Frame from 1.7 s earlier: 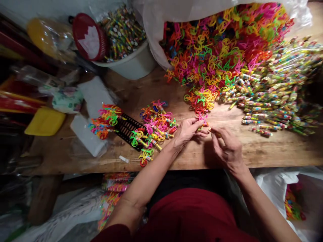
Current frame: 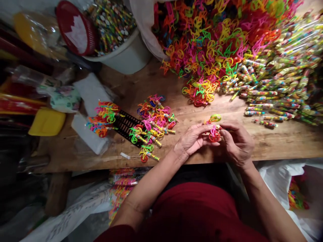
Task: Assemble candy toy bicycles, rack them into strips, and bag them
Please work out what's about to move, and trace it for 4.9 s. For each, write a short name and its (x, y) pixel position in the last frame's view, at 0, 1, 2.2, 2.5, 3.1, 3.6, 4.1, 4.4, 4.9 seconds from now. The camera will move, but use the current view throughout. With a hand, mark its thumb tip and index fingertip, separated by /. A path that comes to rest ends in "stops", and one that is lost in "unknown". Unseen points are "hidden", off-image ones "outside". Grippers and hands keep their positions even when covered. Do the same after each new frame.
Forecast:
pink toy bicycle with red and yellow wheels: (215, 129) (216, 131) (191, 122) (187, 121) (180, 117) (175, 115) stops
wrapped candy stick: (221, 128) (230, 131) (201, 124) (184, 116) stops
green toy bicycle with red and yellow wheels: hidden hidden hidden hidden (195, 87) (214, 123) (220, 130) (220, 129) (218, 136)
wrapped candy stick: (265, 124) (265, 124) (265, 124) (263, 123) (235, 125) (231, 126) (229, 124) (227, 125) (224, 130)
left hand: (214, 127)/(217, 126) (215, 129)/(217, 129) (195, 120)/(190, 120) (173, 103)/(174, 99) (190, 83)/(189, 85) (214, 121)/(210, 114) (224, 127)/(223, 127) (222, 127)/(220, 129) (222, 134)/(218, 137)
right hand: (221, 132)/(219, 126) (226, 136)/(227, 129) (223, 134)/(226, 120) (262, 127)/(263, 121) (229, 128)/(231, 125) (237, 121)/(236, 120) (226, 125)/(227, 120) (231, 126)/(229, 122) (226, 132)/(224, 128)

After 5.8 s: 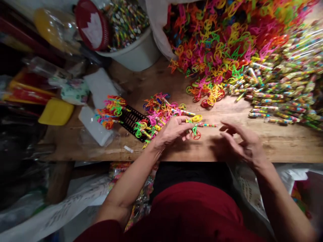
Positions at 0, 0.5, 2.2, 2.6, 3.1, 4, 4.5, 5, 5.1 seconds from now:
green toy bicycle with red and yellow wheels: (195, 128) (214, 139) hidden hidden hidden hidden hidden hidden hidden
wrapped candy stick: (205, 125) (217, 136) hidden hidden hidden hidden hidden hidden hidden
yellow-orange toy bicycle: hidden hidden (214, 110) (219, 133) (223, 131) (223, 139) (219, 134) hidden hidden
wrapped candy stick: hidden hidden (234, 104) (237, 118) (230, 133) (227, 140) (223, 135) hidden hidden
left hand: (201, 128)/(198, 127) (220, 135)/(212, 138) (221, 120)/(212, 109) (226, 132)/(222, 135) (227, 131)/(228, 135) (229, 139)/(227, 141) (224, 133)/(218, 135) (180, 90)/(182, 88) (195, 85)/(193, 84)
right hand: (222, 137)/(218, 124) (219, 140)/(215, 136) (225, 110)/(221, 108) (224, 124)/(222, 127) (231, 136)/(228, 131) (231, 143)/(227, 141) (228, 140)/(224, 133) (255, 116)/(254, 116) (254, 116)/(254, 117)

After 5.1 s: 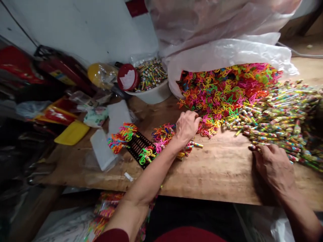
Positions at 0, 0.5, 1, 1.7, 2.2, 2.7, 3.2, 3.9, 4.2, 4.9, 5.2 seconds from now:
pink toy bicycle with lime wheels: hidden (208, 123) (225, 153) (224, 163) (223, 171) (224, 180) (178, 139) hidden hidden hidden hidden
wrapped candy stick: (255, 148) (237, 146) (242, 156) (232, 161) (229, 169) (228, 177) (189, 141) hidden hidden hidden hidden
orange and pink toy bicycle: hidden hidden hidden hidden hidden hidden hidden hidden (200, 128) (206, 137) (200, 140)
wrapped candy stick: hidden hidden hidden hidden hidden hidden hidden hidden (231, 141) (217, 137) (228, 138)
left hand: (199, 119)/(197, 118) (209, 130)/(206, 126) (229, 160)/(223, 146) (230, 165)/(224, 164) (232, 171)/(223, 173) (232, 179)/(223, 180) (184, 143)/(182, 145) (199, 125)/(198, 124) (198, 123)/(195, 122) (210, 126)/(211, 125) (200, 118)/(197, 113)
right hand: (255, 151)/(256, 152) (236, 150)/(235, 144) (234, 154)/(235, 164) (233, 163)/(229, 159) (231, 171)/(224, 168) (235, 183)/(224, 180) (239, 151)/(237, 141) (239, 134)/(237, 133) (228, 140)/(226, 137) (207, 135)/(206, 138) (220, 139)/(219, 139)

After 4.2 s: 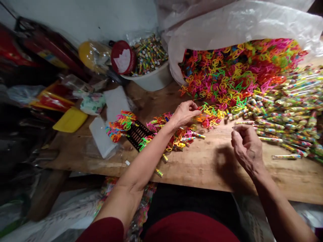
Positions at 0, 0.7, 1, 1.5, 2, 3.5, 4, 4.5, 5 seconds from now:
orange and pink toy bicycle: (203, 118) (209, 128) (202, 131) (208, 127) (222, 133) (222, 154) (223, 161) (223, 166) (200, 142)
wrapped candy stick: (236, 132) (220, 128) (232, 129) (235, 150) (227, 137) (227, 154) (231, 159) (229, 162) (209, 147)
left hand: (200, 112)/(197, 111) (214, 115)/(214, 115) (204, 106)/(200, 101) (210, 130)/(205, 125) (219, 134)/(220, 133) (228, 150)/(221, 153) (228, 158)/(223, 162) (228, 160)/(224, 164) (201, 140)/(198, 146)
right hand: (233, 132)/(231, 128) (210, 126)/(209, 128) (224, 130)/(223, 130) (230, 150)/(232, 147) (233, 138)/(231, 134) (232, 158)/(227, 155) (228, 167)/(224, 160) (230, 170)/(225, 166) (228, 161)/(229, 148)

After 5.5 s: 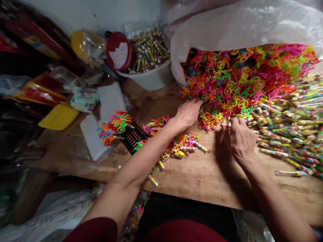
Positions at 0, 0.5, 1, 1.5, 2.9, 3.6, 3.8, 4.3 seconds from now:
yellow and green toy bicycle: hidden (203, 125) (220, 139) (223, 147) (226, 157) (227, 160) (231, 165) (210, 163)
wrapped candy stick: (229, 126) (230, 134) (232, 147) (237, 155) (239, 164) (236, 164) (237, 168) (215, 166)
left hand: (196, 112)/(201, 106) (203, 126)/(203, 124) (221, 141)/(219, 144) (221, 148)/(225, 150) (221, 156)/(228, 160) (223, 160)/(230, 164) (233, 164)/(231, 166) (216, 165)/(210, 164)

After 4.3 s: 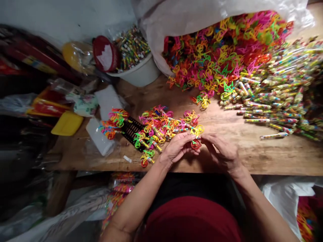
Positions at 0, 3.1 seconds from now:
left hand: (200, 137)/(198, 140) (189, 110)/(195, 102)
right hand: (209, 144)/(201, 138) (238, 133)/(236, 130)

